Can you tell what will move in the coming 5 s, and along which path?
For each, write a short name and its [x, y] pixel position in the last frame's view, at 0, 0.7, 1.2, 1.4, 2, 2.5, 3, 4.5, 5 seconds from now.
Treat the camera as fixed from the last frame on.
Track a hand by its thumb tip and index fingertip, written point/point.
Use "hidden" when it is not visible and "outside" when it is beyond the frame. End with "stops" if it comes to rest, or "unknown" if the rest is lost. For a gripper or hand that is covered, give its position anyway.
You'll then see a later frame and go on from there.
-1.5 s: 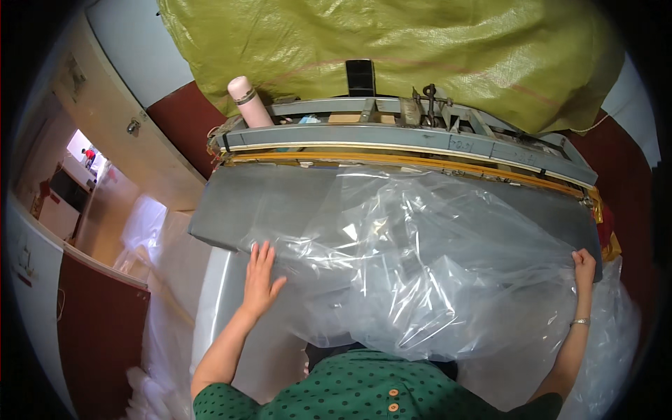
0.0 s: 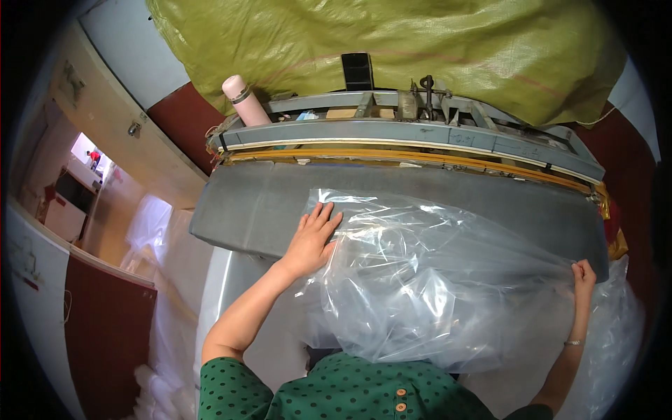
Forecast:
large clear plastic bag: [410, 278] [413, 285] [413, 286] [408, 274] [420, 265] [411, 260] [411, 253] [429, 275] [425, 297]
left hand: [339, 243]/[338, 215] [332, 199]/[328, 188] [340, 198]/[339, 194] [324, 181]/[320, 182] [273, 164]/[273, 163] [254, 152]/[252, 154] [275, 156]/[278, 163] [345, 222]/[350, 209] [458, 290]/[465, 240]
right hand: [575, 266]/[578, 272] [587, 300]/[588, 304] [592, 295]/[592, 298] [593, 273]/[593, 277] [591, 212]/[589, 218] [565, 179]/[566, 183] [548, 178]/[549, 183] [514, 338]/[516, 332] [421, 212]/[409, 152]

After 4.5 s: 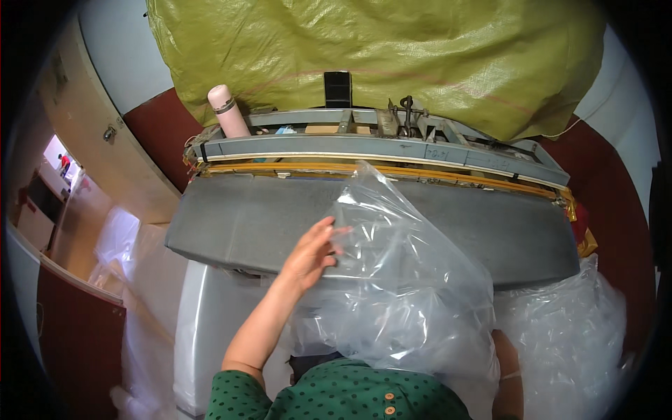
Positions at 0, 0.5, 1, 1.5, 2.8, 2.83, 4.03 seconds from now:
large clear plastic bag: [404, 283] [411, 299] [399, 309] [414, 292] [351, 273] [349, 274] [320, 257]
left hand: [331, 231]/[332, 219] [441, 289]/[445, 243] [436, 295]/[441, 254] [341, 280]/[337, 253] [237, 285]/[239, 285] [238, 285]/[241, 285] [181, 208]/[176, 204]
right hand: [494, 335]/[495, 330] [406, 218]/[396, 163] [353, 256]/[348, 210] [486, 145]/[477, 150] [567, 244]/[568, 249] [567, 243]/[569, 249] [563, 234]/[567, 238]

